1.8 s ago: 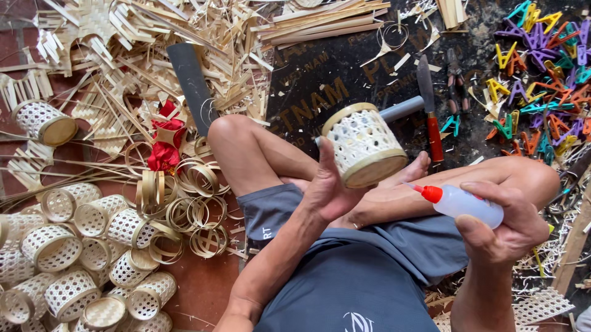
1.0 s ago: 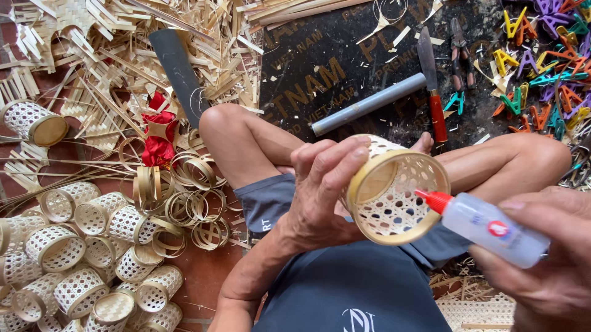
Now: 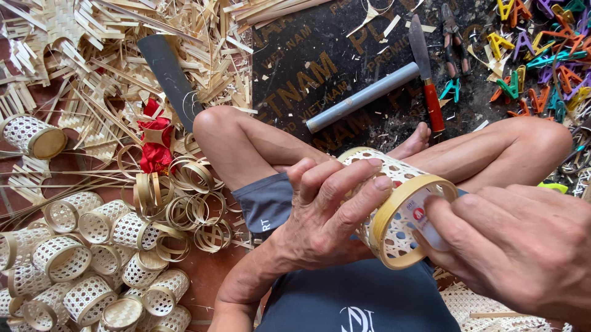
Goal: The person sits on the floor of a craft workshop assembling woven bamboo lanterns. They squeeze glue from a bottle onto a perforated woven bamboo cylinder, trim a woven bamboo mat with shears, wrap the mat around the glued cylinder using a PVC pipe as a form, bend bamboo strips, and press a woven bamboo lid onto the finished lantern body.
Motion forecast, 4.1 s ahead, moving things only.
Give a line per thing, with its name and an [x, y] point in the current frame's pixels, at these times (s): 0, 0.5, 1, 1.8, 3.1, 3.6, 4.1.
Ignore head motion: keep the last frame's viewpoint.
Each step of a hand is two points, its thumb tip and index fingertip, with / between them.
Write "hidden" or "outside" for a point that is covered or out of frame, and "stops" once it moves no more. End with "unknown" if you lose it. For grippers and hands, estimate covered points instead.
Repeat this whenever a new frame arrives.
woven bamboo basket with solid base: [395, 207] [389, 207] [388, 197] [376, 204] [314, 118] [336, 136] [332, 143]
glue bottle with red nozzle: [425, 218] [420, 225] [396, 233] [369, 200] [453, 199] [378, 190] [391, 194]
left hand: [394, 240]/[386, 181] [389, 233]/[380, 189] [389, 214]/[365, 184] [388, 221]/[318, 163] [276, 137]/[313, 107] [279, 144]/[373, 129] [274, 155]/[367, 134]
right hand: [427, 234]/[429, 202] [427, 248]/[427, 213] [421, 272]/[410, 225] [405, 237]/[385, 189] [450, 211]/[479, 173] [380, 200]/[397, 168] [379, 205]/[382, 165]

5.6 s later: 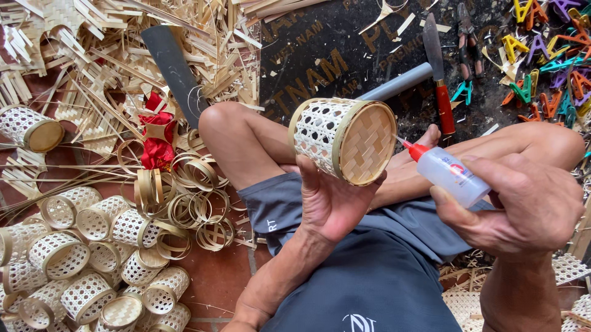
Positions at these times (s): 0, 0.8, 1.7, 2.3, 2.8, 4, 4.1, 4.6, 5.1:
glue bottle with red nozzle: [449, 174] [444, 144] outside outside outside stops
left hand: [300, 163]/[352, 126] [303, 151]/[354, 125] [113, 238]/[130, 222] [268, 139]/[265, 142] [285, 142]/[282, 145] [357, 115]/[349, 118] [379, 133]/[366, 137] [477, 57]/[508, 80] [376, 118]/[378, 120]
right hand: [447, 183]/[477, 163] [442, 155]/[471, 130] outside outside outside [420, 79]/[422, 70] [440, 83]/[443, 80] outside outside

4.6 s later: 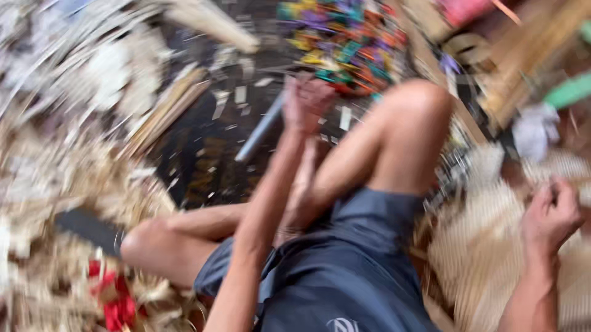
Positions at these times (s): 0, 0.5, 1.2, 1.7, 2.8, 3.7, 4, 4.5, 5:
perforated woven bamboo mat strip: hidden [577, 313] [573, 310] hidden [259, 130] [208, 153] [201, 155] [200, 160] [195, 182]
perforated woven bamboo mat strip: hidden hidden hidden [493, 222] [444, 174] stops
black metal shears: [407, 72] [407, 72] [407, 72] [407, 72] [407, 72] [399, 71] [400, 69] [322, 162] [280, 146]
left hand: [293, 75]/[323, 73] [276, 153]/[280, 153] [222, 134]/[230, 133] [224, 147]/[232, 145] [294, 194]/[280, 162] [233, 145]/[241, 148] [227, 144]/[237, 138] [230, 142]/[232, 124] [223, 157]/[227, 139]
right hand: [548, 192]/[549, 183] [529, 320]/outside outside/[585, 309] [550, 226]/[559, 230] [266, 150]/[269, 150] [390, 87]/[408, 82] [390, 94]/[400, 88] [325, 182]/[313, 151] [286, 180]/[269, 157]

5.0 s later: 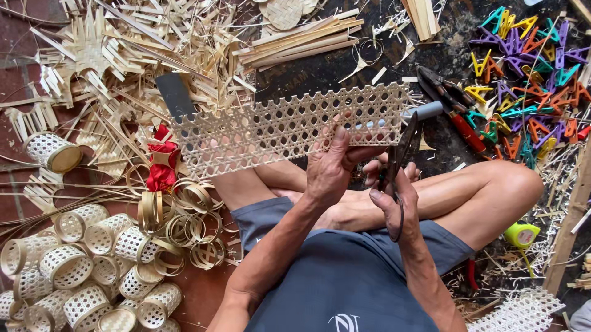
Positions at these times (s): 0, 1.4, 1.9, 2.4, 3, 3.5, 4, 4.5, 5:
perforated woven bamboo mat strip: [294, 130] [289, 151] [305, 124] [330, 128] [303, 176] [312, 186] [312, 172] [296, 178] [255, 188]
black metal shears: [400, 166] [394, 146] outside hidden hidden hidden hidden hidden hidden
left hand: [338, 131]/[352, 113] [341, 155]/[359, 154] [334, 134]/[344, 140] [357, 138]/[366, 142] [248, 128]/[284, 122] [295, 176]/[310, 163] [285, 188]/[285, 169] [299, 189]/[304, 185] [268, 191]/[273, 188]
right hand: [374, 195]/[375, 161] [370, 169]/[371, 160] [585, 162]/[585, 166] [553, 168]/[573, 178] [336, 224]/[317, 218] [318, 176]/[314, 178] [332, 178]/[325, 166] [308, 196]/[295, 172] [264, 191]/[246, 170]

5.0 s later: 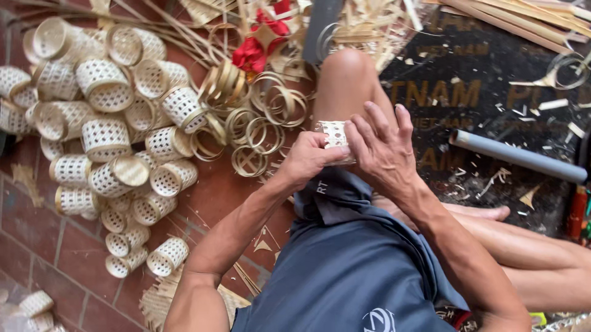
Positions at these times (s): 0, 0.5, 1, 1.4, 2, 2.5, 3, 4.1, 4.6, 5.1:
perforated woven bamboo mat strip: [336, 140] [329, 147] [346, 141] [340, 145] [331, 132] [330, 128] [331, 129] [337, 133] [330, 151] [315, 175]
pale bamboo ring: hidden [288, 105] [288, 105] [274, 92] [355, 97] [345, 123] [371, 103] [341, 131] [328, 142] [290, 171]
left hand: [345, 150]/[350, 150] [332, 170]/[306, 136] [360, 154]/[338, 119] [359, 162]/[328, 123] [352, 155]/[311, 108] [349, 146]/[309, 103] [349, 151]/[311, 105] [340, 142]/[326, 108] [326, 165]/[328, 119] [298, 179]/[307, 175]
right hand: [344, 149]/[347, 119] [351, 160]/[345, 127] [342, 86]/[335, 69] [300, 107]/[301, 104] [404, 86]/[395, 78] [383, 117]/[376, 104] [377, 127]/[380, 120] [345, 155]/[349, 145] [351, 149]/[353, 130] [308, 105]/[299, 102]

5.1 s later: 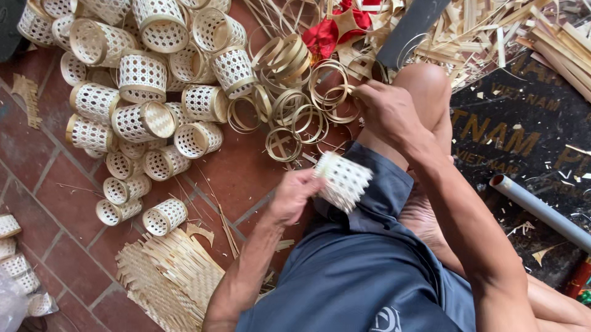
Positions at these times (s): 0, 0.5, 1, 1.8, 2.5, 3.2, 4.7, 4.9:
perforated woven bamboo mat strip: [343, 181] [310, 146] [373, 135] [376, 146] [386, 151] [404, 153] [460, 180] [460, 180]
pale bamboo ring: [323, 172] [287, 148] [347, 129] [352, 142] [367, 151] [376, 146] hidden hidden
tan bamboo ring: [330, 83] [356, 78] [486, 145] [415, 153] [425, 158] [419, 158] [469, 184] [468, 184]
left hand: [325, 180]/[334, 178] [285, 152]/[298, 142] [343, 137]/[359, 126] [354, 144]/[364, 136] [375, 177]/[379, 162] [377, 168]/[386, 160] [480, 156]/[470, 153] [458, 162]/[451, 163]
right hand: [360, 111]/[353, 106] [364, 100]/[369, 97] [492, 186]/[486, 173] [407, 173]/[416, 158] [409, 171]/[417, 164] [425, 183]/[441, 179] [452, 191]/[467, 187] [471, 189]/[478, 181]

